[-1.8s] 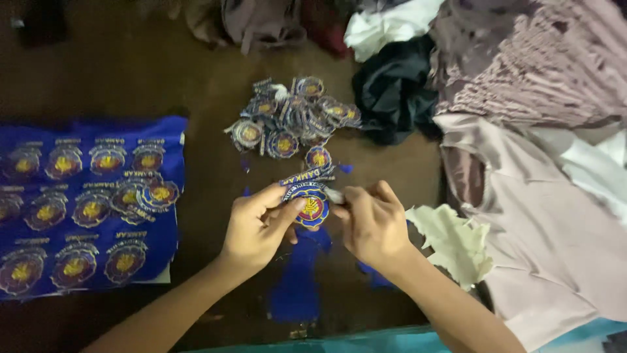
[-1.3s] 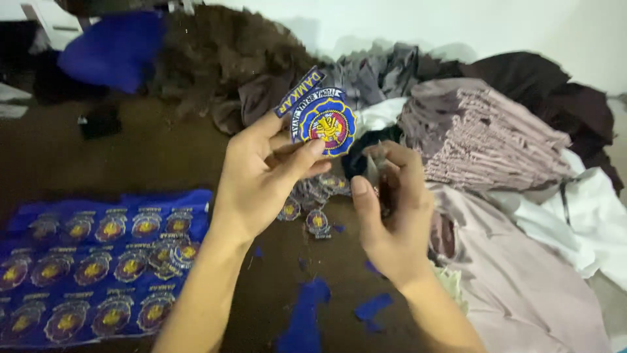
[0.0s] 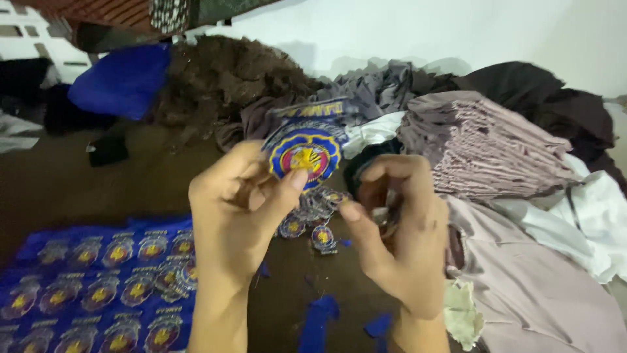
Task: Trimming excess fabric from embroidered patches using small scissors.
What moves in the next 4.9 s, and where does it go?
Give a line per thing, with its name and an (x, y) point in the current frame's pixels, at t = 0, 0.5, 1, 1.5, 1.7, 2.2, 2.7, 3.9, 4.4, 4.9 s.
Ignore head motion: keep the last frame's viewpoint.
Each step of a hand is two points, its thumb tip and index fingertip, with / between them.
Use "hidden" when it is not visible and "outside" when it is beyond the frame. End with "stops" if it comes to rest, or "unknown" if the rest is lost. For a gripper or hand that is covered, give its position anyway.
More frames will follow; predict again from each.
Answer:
blue and yellow embroidered patch: (305, 149) (293, 142) (292, 144) (305, 146) (302, 146) (307, 141) (308, 137) (329, 175) (324, 178) (318, 179)
small metal thread snips: (388, 204) (336, 175) (326, 182) (330, 182) (333, 187) (327, 183) (323, 183) (427, 187) (416, 186) (407, 187)
left hand: (304, 172)/(298, 176) (277, 161)/(283, 148) (272, 161)/(269, 178) (286, 167)/(290, 162) (281, 165)/(283, 159) (291, 162)/(291, 154) (291, 160)/(289, 155) (314, 170)/(317, 157) (313, 167)/(317, 161) (309, 162)/(312, 170)
right hand: (348, 198)/(372, 182) (332, 189)/(346, 175) (322, 197)/(339, 181) (325, 199)/(338, 178) (330, 212)/(345, 187) (328, 193)/(341, 186) (323, 194)/(335, 184) (382, 163)/(382, 156) (372, 176)/(366, 187) (367, 185)/(365, 198)

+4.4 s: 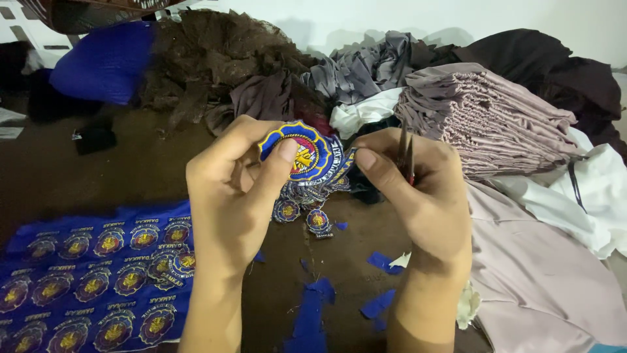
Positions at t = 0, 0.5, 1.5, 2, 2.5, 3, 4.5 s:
blue and yellow embroidered patch: (306, 157) (300, 158) (301, 117) (272, 119) (259, 120) (261, 118) (255, 118)
small metal thread snips: (407, 162) (398, 163) (415, 149) (338, 148) (323, 152) (321, 149) (309, 146)
left hand: (292, 145)/(297, 139) (286, 140)/(291, 148) (311, 165)/(316, 164) (289, 147)/(301, 154) (286, 143)/(290, 157) (290, 143)/(292, 150) (281, 138)/(288, 148)
right hand: (359, 153)/(353, 165) (354, 163)/(352, 177) (362, 141)/(355, 149) (325, 164)/(342, 156) (320, 163)/(330, 161) (323, 160)/(328, 157) (314, 151)/(322, 146)

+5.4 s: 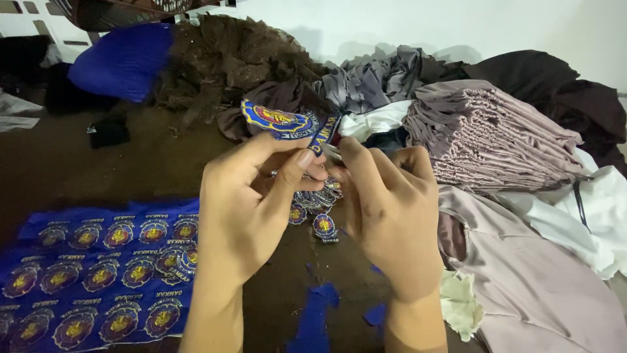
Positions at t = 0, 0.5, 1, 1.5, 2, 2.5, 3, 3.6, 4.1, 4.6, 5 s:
blue and yellow embroidered patch: (288, 124) (294, 127) (291, 129) (318, 168) (299, 252) (288, 258) (288, 255) (288, 258) (286, 255) (311, 149) (291, 243)
small metal thread snips: (334, 154) (332, 158) (336, 154) (394, 156) (297, 258) (301, 273) (299, 274) (298, 273) (298, 270) (312, 245) (323, 225)
left hand: (306, 152)/(316, 152) (311, 152)/(318, 148) (311, 153)/(317, 149) (335, 180)/(330, 192) (302, 273)/(299, 273) (282, 267)/(287, 272) (282, 264)/(286, 271) (283, 267)/(289, 273) (285, 265)/(284, 276) (282, 223)/(283, 227) (278, 251)/(276, 253)
right hand: (339, 166)/(341, 144) (340, 170)/(341, 152) (340, 164)/(343, 157) (369, 160)/(397, 165) (296, 269)/(297, 255) (299, 283)/(302, 274) (297, 282)/(305, 274) (299, 278)/(302, 272) (298, 279)/(306, 276) (322, 218)/(328, 222) (323, 229)/(317, 233)

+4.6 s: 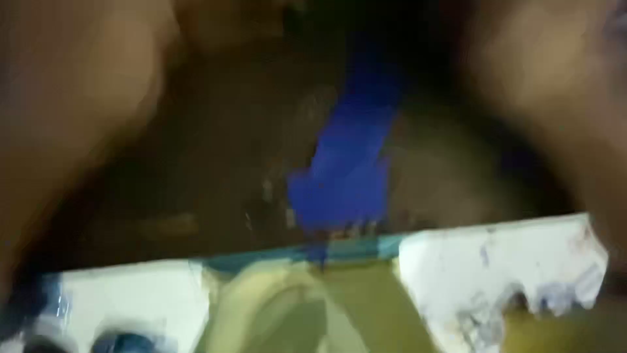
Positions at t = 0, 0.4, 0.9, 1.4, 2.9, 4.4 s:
blue and yellow embroidered patch: (312, 20) (279, 178) (295, 180) (280, 193) (275, 190) (250, 187)
small metal thread snips: (309, 179) (326, 152) (322, 182) (295, 204) (289, 205) (298, 198)
left hand: (263, 163)/(265, 169) (261, 189)/(259, 191) (275, 202)/(277, 201) (270, 196)/(275, 195) (269, 204)/(280, 205) (268, 198)/(266, 201)
right hand: (328, 157)/(337, 161) (326, 159)/(316, 162) (306, 192)/(326, 179) (294, 214)/(302, 197) (293, 211)/(295, 207) (296, 208)/(303, 193)

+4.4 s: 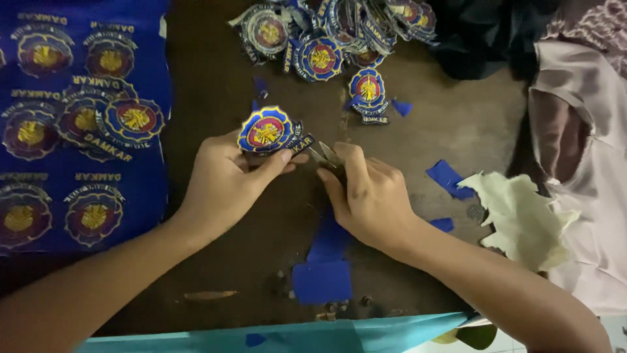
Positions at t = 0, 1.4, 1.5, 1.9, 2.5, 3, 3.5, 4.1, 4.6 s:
blue and yellow embroidered patch: (271, 134) (269, 141) (270, 143) (273, 146) (275, 146) (281, 146) (284, 146) (278, 166) (283, 140)
small metal thread snips: (328, 158) (320, 169) (319, 171) (315, 176) (318, 181) (332, 186) (329, 182) (332, 173) (331, 171)
left hand: (293, 153)/(289, 156) (296, 167)/(288, 181) (297, 169)/(293, 179) (296, 175)/(285, 197) (299, 173)/(289, 193) (301, 173)/(297, 192) (305, 171)/(300, 188) (293, 168)/(311, 151) (293, 164)/(300, 168)
right hand: (323, 170)/(335, 153) (318, 176)/(332, 168) (316, 181)/(333, 169) (317, 186)/(325, 170) (317, 193)/(325, 175) (329, 197)/(337, 177) (329, 192)/(335, 179) (330, 184)/(341, 170) (326, 181)/(335, 168)

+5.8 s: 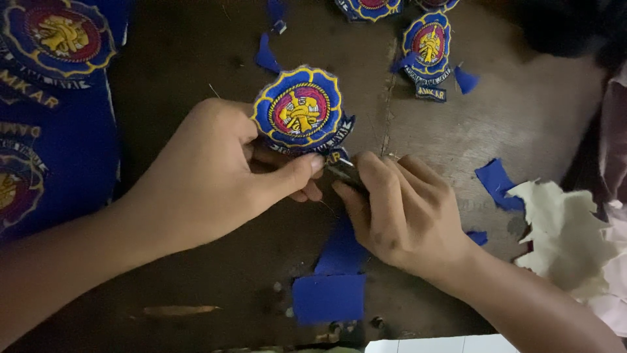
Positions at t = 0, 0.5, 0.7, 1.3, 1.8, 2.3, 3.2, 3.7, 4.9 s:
blue and yellow embroidered patch: (302, 116) (299, 121) (298, 117) (301, 121) (302, 120) (302, 115) (353, 137) outside outside
small metal thread snips: (345, 172) (340, 169) (350, 168) (335, 174) (340, 172) (353, 173) (307, 308) (301, 294) (367, 244)
blue and yellow embroidered patch: (427, 54) (427, 54) (427, 54) (427, 54) (427, 54) (427, 54) (427, 54) (427, 54) (430, 103)
left hand: (320, 169)/(316, 174) (320, 175)/(296, 189) (320, 167)/(312, 182) (321, 168)/(321, 180) (318, 167)/(314, 187) (315, 165)/(317, 172) (328, 153)/(326, 154) outside (442, 114)/(459, 69)
right hand: (339, 184)/(359, 171) (343, 186)/(354, 162) (351, 186)/(365, 158) (339, 189)/(351, 168) (338, 192)/(356, 167) (347, 189)/(364, 165) (324, 289)/(324, 276) (313, 287)/(321, 266) (344, 258)/(355, 226)

